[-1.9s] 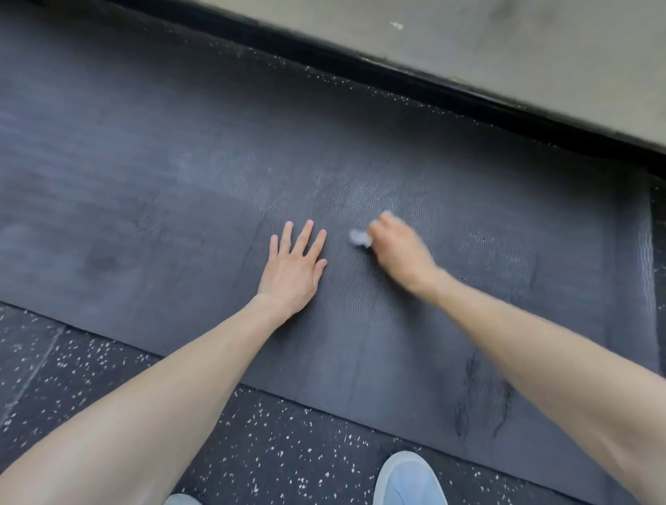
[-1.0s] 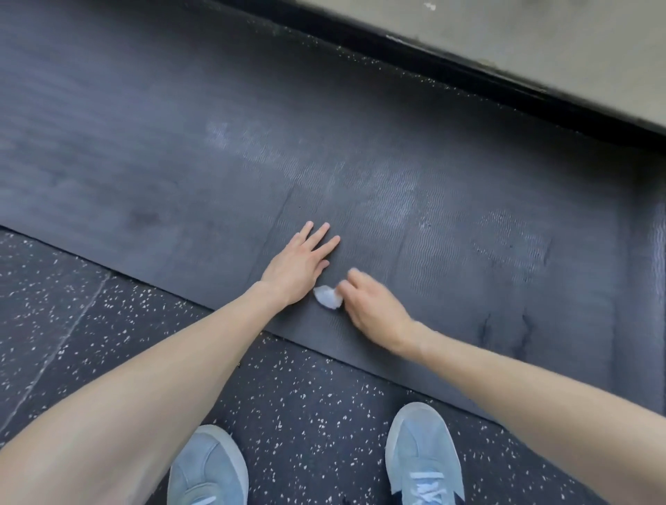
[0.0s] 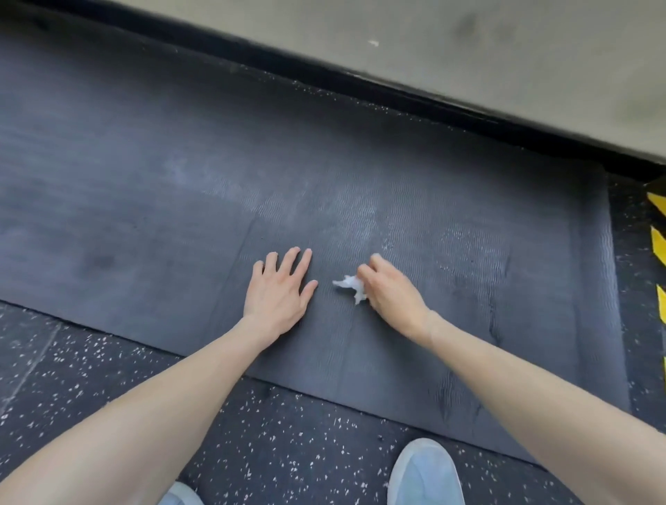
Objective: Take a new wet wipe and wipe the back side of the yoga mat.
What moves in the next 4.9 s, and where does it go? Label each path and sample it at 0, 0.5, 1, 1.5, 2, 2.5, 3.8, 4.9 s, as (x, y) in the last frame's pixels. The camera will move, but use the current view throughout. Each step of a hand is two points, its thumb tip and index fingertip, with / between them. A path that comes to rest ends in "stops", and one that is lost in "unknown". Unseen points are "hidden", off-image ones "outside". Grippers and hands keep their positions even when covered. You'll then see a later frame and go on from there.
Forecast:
crumpled white wet wipe: (353, 286) (342, 294) (340, 288) (349, 248) (380, 164) (413, 123) (406, 152) (416, 158)
left hand: (310, 282)/(300, 254) (327, 270)/(310, 246) (331, 242)/(321, 233) (335, 215)/(324, 197) (342, 190)/(331, 181) (372, 166)/(363, 147) (372, 166)/(363, 146) (366, 192)/(358, 168)
right hand: (373, 289)/(369, 286) (364, 298)/(361, 299) (357, 285)/(357, 285) (367, 244)/(369, 247) (395, 165)/(397, 172) (426, 126)/(426, 130) (418, 151)/(418, 156) (432, 161)/(427, 161)

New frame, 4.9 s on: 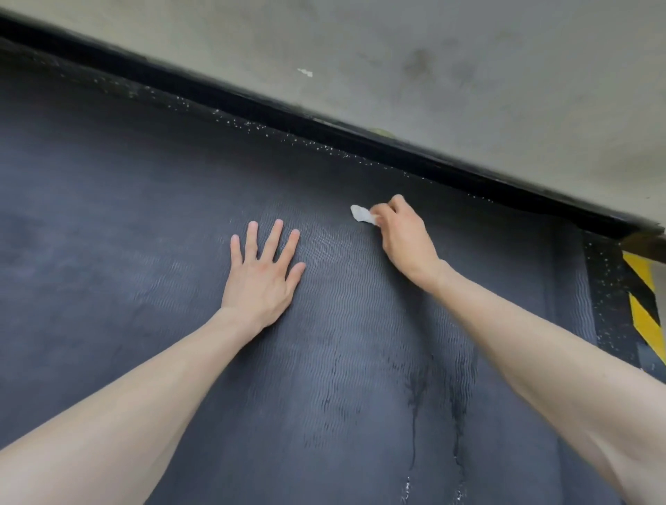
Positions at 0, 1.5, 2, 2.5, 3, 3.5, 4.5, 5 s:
crumpled white wet wipe: (364, 214) (302, 380) (331, 334) (320, 374) outside outside (360, 306) (367, 275)
left hand: (299, 262)/(290, 227) (284, 356)/(276, 309) (277, 379)/(273, 330) (276, 405)/(273, 353) (283, 410)/(281, 357) (292, 399)/(284, 355) (308, 365)/(293, 341) (327, 300)/(311, 273)
right hand: (383, 219)/(378, 218) (324, 378)/(324, 383) (349, 341)/(350, 347) (337, 375)/(339, 379) outside outside (380, 307)/(382, 313) (386, 288)/(387, 288)

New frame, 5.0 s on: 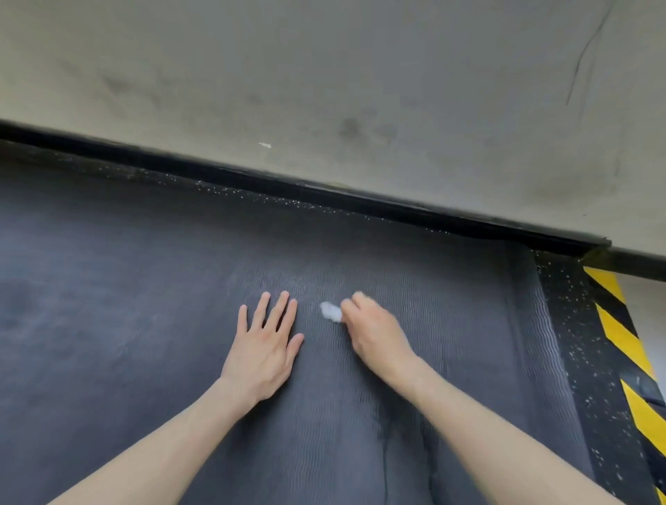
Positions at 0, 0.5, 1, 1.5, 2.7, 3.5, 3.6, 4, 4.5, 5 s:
crumpled white wet wipe: (332, 311) (314, 329) (324, 266) (365, 234) (366, 271) (355, 284) (372, 267) (359, 332) (356, 304) (365, 286)
left hand: (296, 338)/(283, 315) (315, 290)/(300, 277) (320, 285)/(303, 263) (320, 282)/(303, 260) (321, 281)/(303, 259) (322, 321)/(309, 287) (323, 324)/(310, 289) (319, 331)/(305, 294) stops
right hand: (352, 322)/(351, 321) (333, 337)/(335, 333) (335, 275)/(336, 272) (378, 239)/(377, 247) (383, 278)/(384, 282) (372, 289)/(373, 289) (389, 269)/(391, 271) (373, 335)/(373, 342) (369, 307)/(371, 315) (381, 284)/(384, 291)

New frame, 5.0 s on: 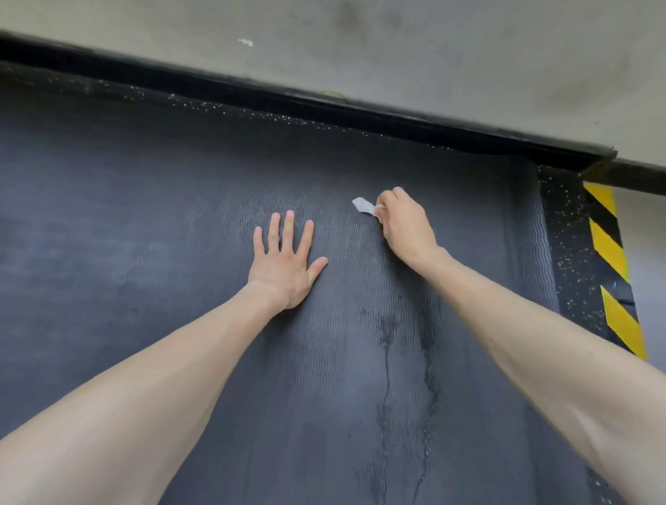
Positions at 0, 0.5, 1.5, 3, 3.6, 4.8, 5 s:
crumpled white wet wipe: (365, 206) (335, 324) (346, 310) outside (354, 450) (378, 285) (379, 284)
left hand: (323, 254)/(306, 217) (321, 258)/(305, 221) (319, 354)/(320, 310) (345, 364)/(342, 321) (338, 334)/(331, 289) (344, 307)/(333, 267) (338, 308)/(321, 278)
right hand: (382, 204)/(384, 211) (351, 326)/(353, 329) (362, 310)/(359, 312) outside (385, 455)/(373, 458) (393, 304)/(387, 292) (394, 308)/(382, 289)

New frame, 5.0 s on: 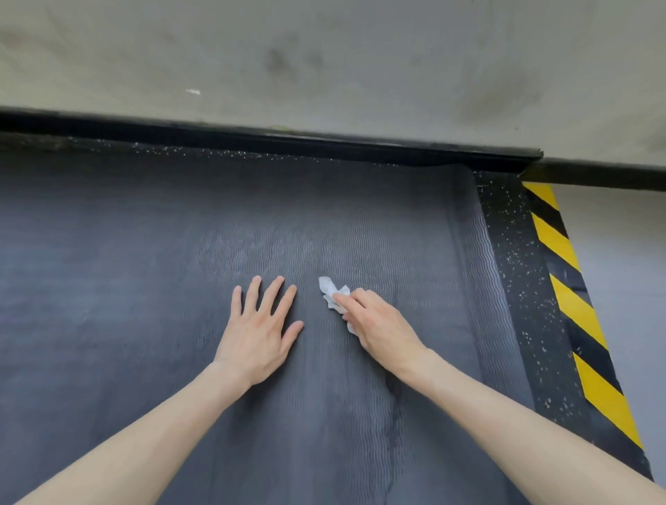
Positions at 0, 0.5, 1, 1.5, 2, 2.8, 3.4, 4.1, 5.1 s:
crumpled white wet wipe: (334, 296) (331, 323) (329, 258) (343, 196) (333, 185) (361, 174) (371, 174) (359, 251) (359, 244)
left hand: (296, 323)/(282, 297) (298, 284)/(288, 256) (306, 273)/(292, 249) (314, 232)/(300, 211) (314, 226)/(299, 205) (314, 225)/(299, 205) (315, 222)/(300, 201) (314, 222)/(299, 200) (335, 275)/(321, 246)
right hand: (352, 318)/(337, 301) (346, 331)/(348, 335) (347, 260)/(347, 264) (357, 201)/(356, 197) (349, 189)/(346, 186) (379, 176)/(371, 178) (390, 183)/(384, 184) (378, 255)/(377, 256) (376, 241)/(375, 243)

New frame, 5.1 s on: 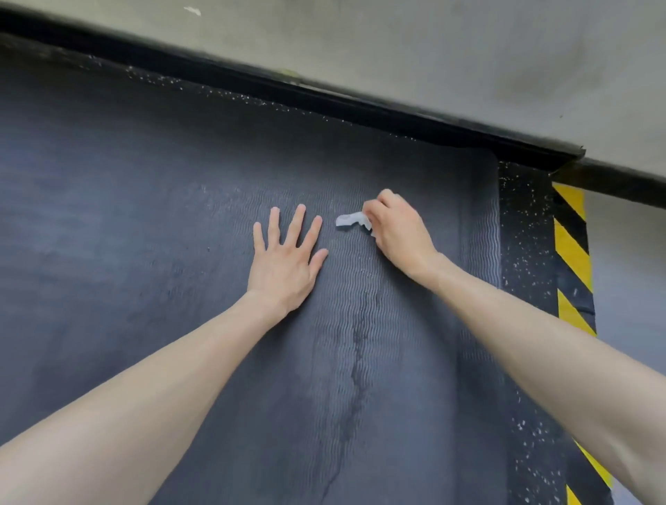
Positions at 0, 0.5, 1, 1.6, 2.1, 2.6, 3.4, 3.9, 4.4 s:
crumpled white wet wipe: (355, 220) (335, 319) (345, 312) (333, 341) (340, 307) (360, 325) outside (344, 416) (359, 373)
left hand: (322, 250)/(313, 216) (315, 275)/(304, 236) (319, 306)/(310, 263) (314, 324)/(306, 282) (306, 327)/(304, 286) (307, 342)/(301, 300) (306, 369)/(298, 325) (306, 369)/(296, 327) (316, 348)/(299, 338)
right hand: (375, 220)/(373, 222) (357, 322)/(355, 325) (364, 308)/(365, 314) (355, 340)/(353, 347) (365, 305)/(365, 312) (387, 325)/(385, 329) outside (378, 424)/(369, 426) (387, 374)/(383, 373)

